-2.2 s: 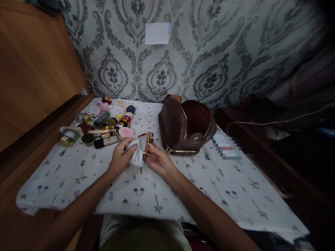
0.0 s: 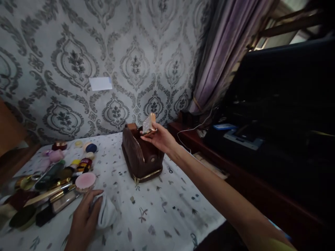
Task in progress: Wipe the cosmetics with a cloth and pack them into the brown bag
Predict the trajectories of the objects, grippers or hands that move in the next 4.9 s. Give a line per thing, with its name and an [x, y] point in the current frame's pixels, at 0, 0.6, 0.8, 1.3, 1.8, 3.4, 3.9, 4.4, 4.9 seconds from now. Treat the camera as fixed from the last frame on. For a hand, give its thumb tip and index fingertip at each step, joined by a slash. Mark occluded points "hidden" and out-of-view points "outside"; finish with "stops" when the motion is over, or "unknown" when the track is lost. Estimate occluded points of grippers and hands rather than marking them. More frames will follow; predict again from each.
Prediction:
white cloth: [106, 212] [112, 212] [115, 207] [135, 164] [131, 168] stops
gold-edged makeup compact: [149, 125] [144, 132] [143, 132] [146, 132] [149, 130] [138, 135] [138, 133] [139, 130] [139, 130]
left hand: [102, 199]/[102, 193] [108, 198]/[108, 193] [113, 192]/[111, 189] [133, 149]/[142, 140] [129, 154]/[136, 145] stops
right hand: [151, 124]/[149, 124] [143, 133]/[143, 127] [143, 133]/[142, 128] [147, 129]/[145, 131] [152, 127]/[149, 128] [134, 137]/[136, 135] [140, 142]/[139, 138] [139, 139]/[138, 134] [140, 139]/[138, 135]

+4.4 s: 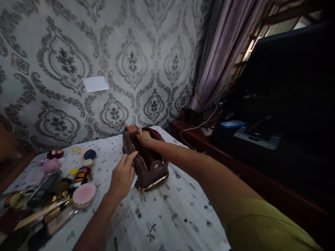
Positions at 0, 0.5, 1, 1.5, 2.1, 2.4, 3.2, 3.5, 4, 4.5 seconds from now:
white cloth: [134, 181] [133, 181] [134, 181] [127, 195] [120, 213] [98, 216] hidden hidden hidden hidden
gold-edged makeup compact: [139, 132] [140, 132] [139, 133] [142, 141] stops
left hand: [130, 165]/[137, 152] [130, 164]/[137, 152] [129, 164]/[137, 152] [130, 164]/[138, 149] [116, 197]/[123, 189] [90, 206]/[97, 208] [87, 205]/[94, 204] [88, 206]/[95, 204] [92, 205]/[96, 202] [95, 207]/[100, 200]
right hand: [140, 142]/[139, 137] [141, 142]/[139, 138] [141, 143]/[138, 138] [138, 122]/[134, 117] [118, 192]/[111, 191] [104, 201]/[98, 193] [94, 204]/[87, 188] [96, 204]/[86, 188] [98, 188]/[96, 181] [27, 191]/[25, 186]

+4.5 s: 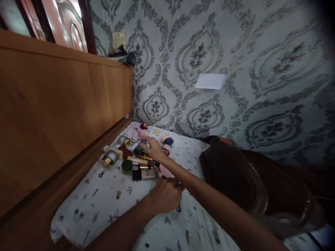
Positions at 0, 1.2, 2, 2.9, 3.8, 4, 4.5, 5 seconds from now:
white cloth: hidden hidden [200, 207] [175, 213] [179, 212] [179, 211] [180, 224] [176, 211]
frosted jar with gold lid: [125, 141] hidden hidden [189, 206] [189, 201] [189, 199] [186, 173] [184, 172]
left hand: [178, 193]/[181, 190] [177, 192]/[180, 191] [202, 207]/[210, 198] [193, 189]/[187, 188] [194, 187]/[188, 189] [193, 185]/[189, 191] [192, 197]/[189, 201] [183, 184]/[185, 189]

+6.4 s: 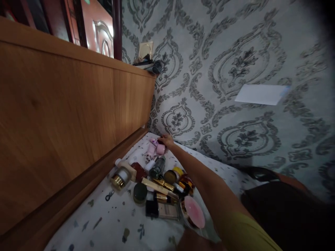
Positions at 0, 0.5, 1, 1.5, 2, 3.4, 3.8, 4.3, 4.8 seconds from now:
red jar with rose-gold lid: [162, 140] [202, 168] outside outside outside outside outside outside outside
right hand: [159, 134]/[160, 135] [212, 162]/[201, 163] outside outside outside outside outside outside outside

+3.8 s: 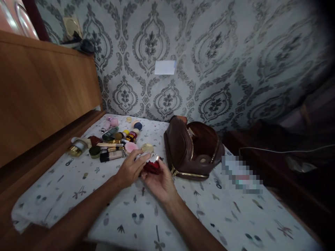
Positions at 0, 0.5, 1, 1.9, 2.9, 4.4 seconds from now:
red jar with rose-gold lid: [153, 165] [159, 160] stops
right hand: [157, 159]/[154, 157] [167, 152]/[159, 153] stops

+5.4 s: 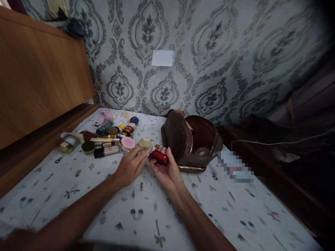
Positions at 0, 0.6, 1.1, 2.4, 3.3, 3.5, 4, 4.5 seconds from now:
white cloth: [150, 151] [153, 152] [148, 155] [151, 151] [150, 154] [146, 153] [149, 153] [143, 153]
red jar with rose-gold lid: [159, 155] [161, 155] [159, 154] [160, 153] [152, 164] [148, 166] [152, 160] [155, 155]
left hand: [145, 158]/[153, 149] [147, 161]/[155, 152] [146, 159]/[153, 150] [147, 161]/[155, 152] [145, 162]/[154, 158] [143, 156]/[151, 155] [145, 157]/[153, 156] [144, 154]/[150, 149]
right hand: [164, 146]/[160, 147] [167, 146]/[161, 147] [165, 149]/[163, 149] [167, 145]/[159, 147] [157, 150]/[153, 152] [153, 152]/[149, 156] [162, 147]/[152, 147] [158, 149]/[157, 149]

